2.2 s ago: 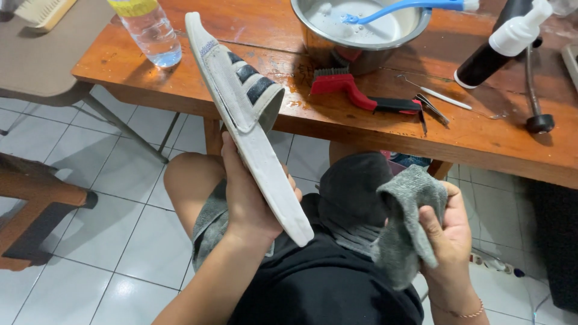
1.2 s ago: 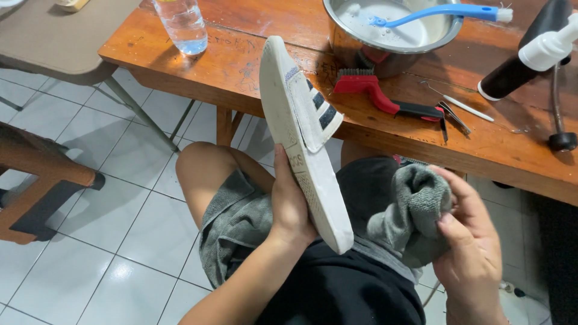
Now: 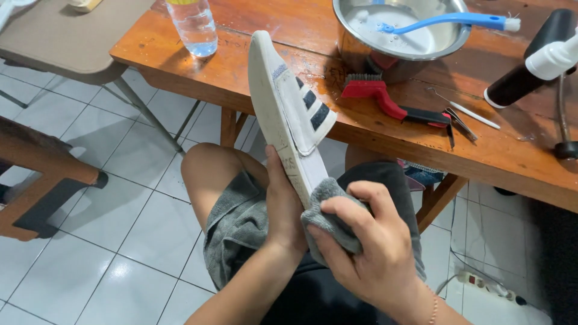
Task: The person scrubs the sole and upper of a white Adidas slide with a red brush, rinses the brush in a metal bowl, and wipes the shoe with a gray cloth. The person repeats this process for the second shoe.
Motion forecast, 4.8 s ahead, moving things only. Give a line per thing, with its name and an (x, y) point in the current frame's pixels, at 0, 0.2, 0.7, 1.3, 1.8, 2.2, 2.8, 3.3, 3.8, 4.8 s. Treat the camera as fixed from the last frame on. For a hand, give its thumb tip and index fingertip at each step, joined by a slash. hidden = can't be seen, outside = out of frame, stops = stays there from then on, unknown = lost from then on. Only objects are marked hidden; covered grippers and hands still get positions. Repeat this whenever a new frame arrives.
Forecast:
white slide with dark stripes: (291, 135) (289, 143) (315, 145) (315, 147) (281, 146) (305, 146) (280, 146) (333, 162) (283, 149) (275, 139)
gray wiping cloth: (331, 215) (348, 253) (361, 200) (396, 222) (367, 262) (355, 268) (371, 269) (374, 230) (376, 276) (407, 273)
left hand: (267, 150)/(304, 155) (263, 145)/(301, 160) (285, 156)/(320, 149) (284, 158)/(318, 149) (263, 146)/(293, 184) (279, 153)/(322, 171) (269, 146)/(301, 172) (304, 170)/(336, 162) (269, 148)/(292, 183) (258, 150)/(302, 171)
right hand: (317, 234)/(332, 207) (334, 270)/(347, 251) (350, 217)/(359, 198) (380, 216)/(389, 198) (360, 267)/(369, 250) (340, 266)/(348, 253) (354, 274)/(362, 257) (353, 212)/(359, 201) (365, 278)/(372, 264) (391, 266)/(393, 255)

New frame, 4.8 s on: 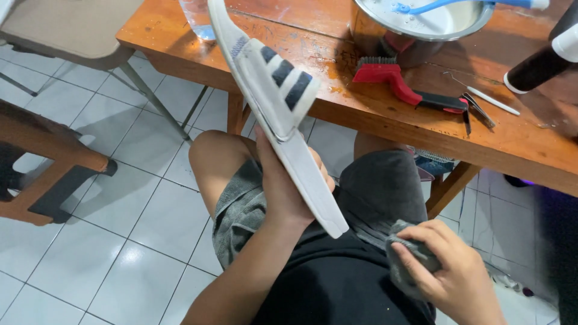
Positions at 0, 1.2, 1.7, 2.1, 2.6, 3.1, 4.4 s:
white slide with dark stripes: (278, 122) (310, 148) (305, 144) (302, 146) (342, 160) (371, 161) (393, 184)
gray wiping cloth: (411, 257) (395, 234) stops
left hand: (261, 133)/(305, 153) (287, 158)/(335, 171) (284, 148)/(320, 178) (289, 146)/(322, 167) (314, 165)/(350, 155) (340, 173)/(368, 163) (366, 185)/(359, 223)
right hand: (394, 251)/(397, 241) (353, 265)/(360, 218) (365, 268)/(373, 258) (373, 263)/(380, 256) (379, 256)/(407, 230) (382, 235)/(413, 222) (414, 221)/(424, 210)

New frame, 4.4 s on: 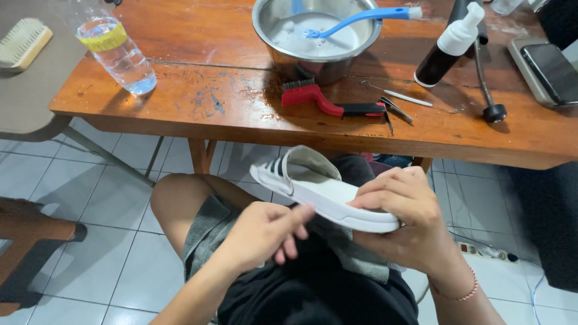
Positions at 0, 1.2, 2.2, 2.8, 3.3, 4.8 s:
white slide with dark stripes: (321, 192) (312, 209) (328, 201) (329, 211) (329, 212) (327, 207)
gray wiping cloth: (357, 253) (367, 244) stops
black pump bottle with white top: (447, 50) (447, 50) (447, 50) (451, 40) (412, 213) (470, 79)
left hand: (302, 198)/(307, 234) (328, 226)/(321, 210) (338, 215)/(333, 195) (346, 221)/(343, 199) stops
right hand: (346, 222)/(350, 211) (394, 218)/(384, 226) (443, 142)/(435, 153) (448, 31)/(469, 20) (460, 217)/(411, 198) (456, 74)/(476, 61)

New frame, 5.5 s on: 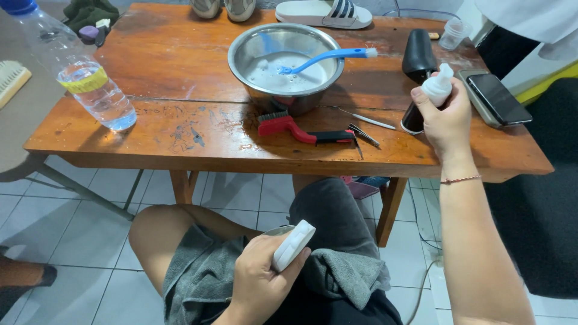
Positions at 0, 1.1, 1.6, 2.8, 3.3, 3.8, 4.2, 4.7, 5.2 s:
white slide with dark stripes: (292, 245) (293, 253) (293, 250) (293, 250) (290, 248) (290, 240) (301, 249) (301, 256) (313, 261)
black pump bottle with white top: (427, 99) (401, 114) stops
red scrub brush: (295, 131) (291, 131) (289, 75) (286, 80) (303, 30) (322, 43) (367, 24) (367, 207) (381, 271)
left hand: (306, 253)/(301, 236) (308, 262)/(302, 246) (306, 257)/(302, 242) (306, 256)/(304, 240) (308, 256)/(300, 244) (310, 259)/(304, 236) (323, 267)/(314, 245) (323, 274)/(320, 252) (328, 281)/(335, 259)
right hand: (413, 92)/(433, 77) (313, 142)/(301, 131) (296, 71)/(300, 71) (294, 80)/(295, 82) (309, 30)/(309, 34) (324, 50)/(329, 50) (330, 15)/(358, 48) (363, 197)/(371, 190) (371, 261)/(382, 270)

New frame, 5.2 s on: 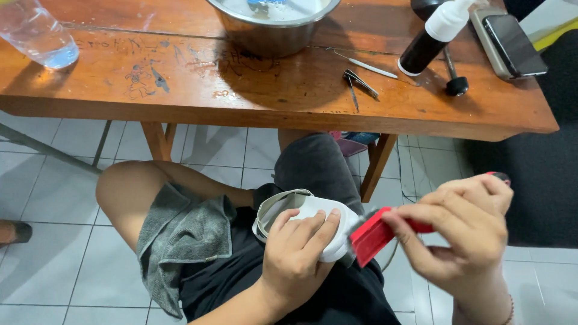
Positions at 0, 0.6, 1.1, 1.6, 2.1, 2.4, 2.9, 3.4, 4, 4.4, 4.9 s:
red scrub brush: (388, 227) (382, 246) (391, 215) (379, 224) (361, 254) (361, 257) (363, 270) (368, 253) (345, 281) (390, 216) (391, 219)
left hand: (327, 237)/(336, 215) (333, 242)/(336, 217) (335, 242)/(337, 219) (341, 246)/(341, 222) (340, 243)/(341, 220) (335, 244)/(337, 219) (335, 247)/(335, 218) (332, 237)/(334, 216) (322, 246)/(333, 219) (334, 246)/(342, 228) (332, 254)/(347, 237)
right hand: (379, 217)/(390, 227) (383, 218)/(397, 226) (385, 210)/(395, 216) (368, 212)/(388, 220) (361, 225)/(381, 234) (364, 228)/(381, 239) (377, 242)/(387, 245) (373, 230)/(389, 239) (360, 252)/(371, 256) (384, 211)/(395, 216) (386, 212)/(401, 219)

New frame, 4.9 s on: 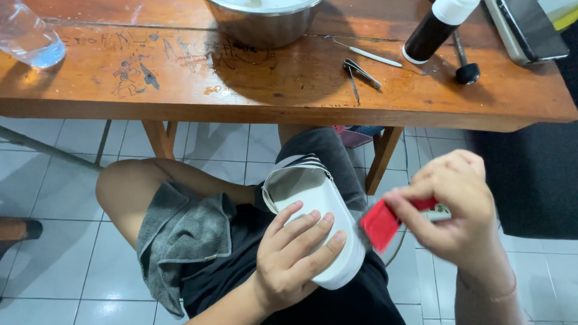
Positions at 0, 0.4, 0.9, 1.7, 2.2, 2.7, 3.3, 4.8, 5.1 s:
white slide with dark stripes: (314, 217) (317, 219) (314, 220) (313, 218) (312, 218) (311, 219) (302, 215) (295, 220) (298, 221)
red scrub brush: (388, 218) (381, 255) (380, 239) (388, 228) (388, 221) (369, 272) (368, 247) (375, 230) (374, 240)
left hand: (327, 256)/(342, 238) (333, 257)/(343, 239) (329, 255)/(341, 237) (322, 255)/(335, 235) (322, 255)/(333, 234) (324, 260)/(332, 235) (309, 242)/(335, 220) (329, 239)/(337, 220) (326, 245)/(338, 222)
right hand: (384, 211)/(399, 219) (378, 217)/(392, 224) (375, 206)/(392, 214) (384, 213)/(398, 218) (389, 213)/(403, 218) (377, 235)/(393, 240) (375, 219)/(393, 230) (372, 205)/(386, 213) (374, 207)/(391, 217)

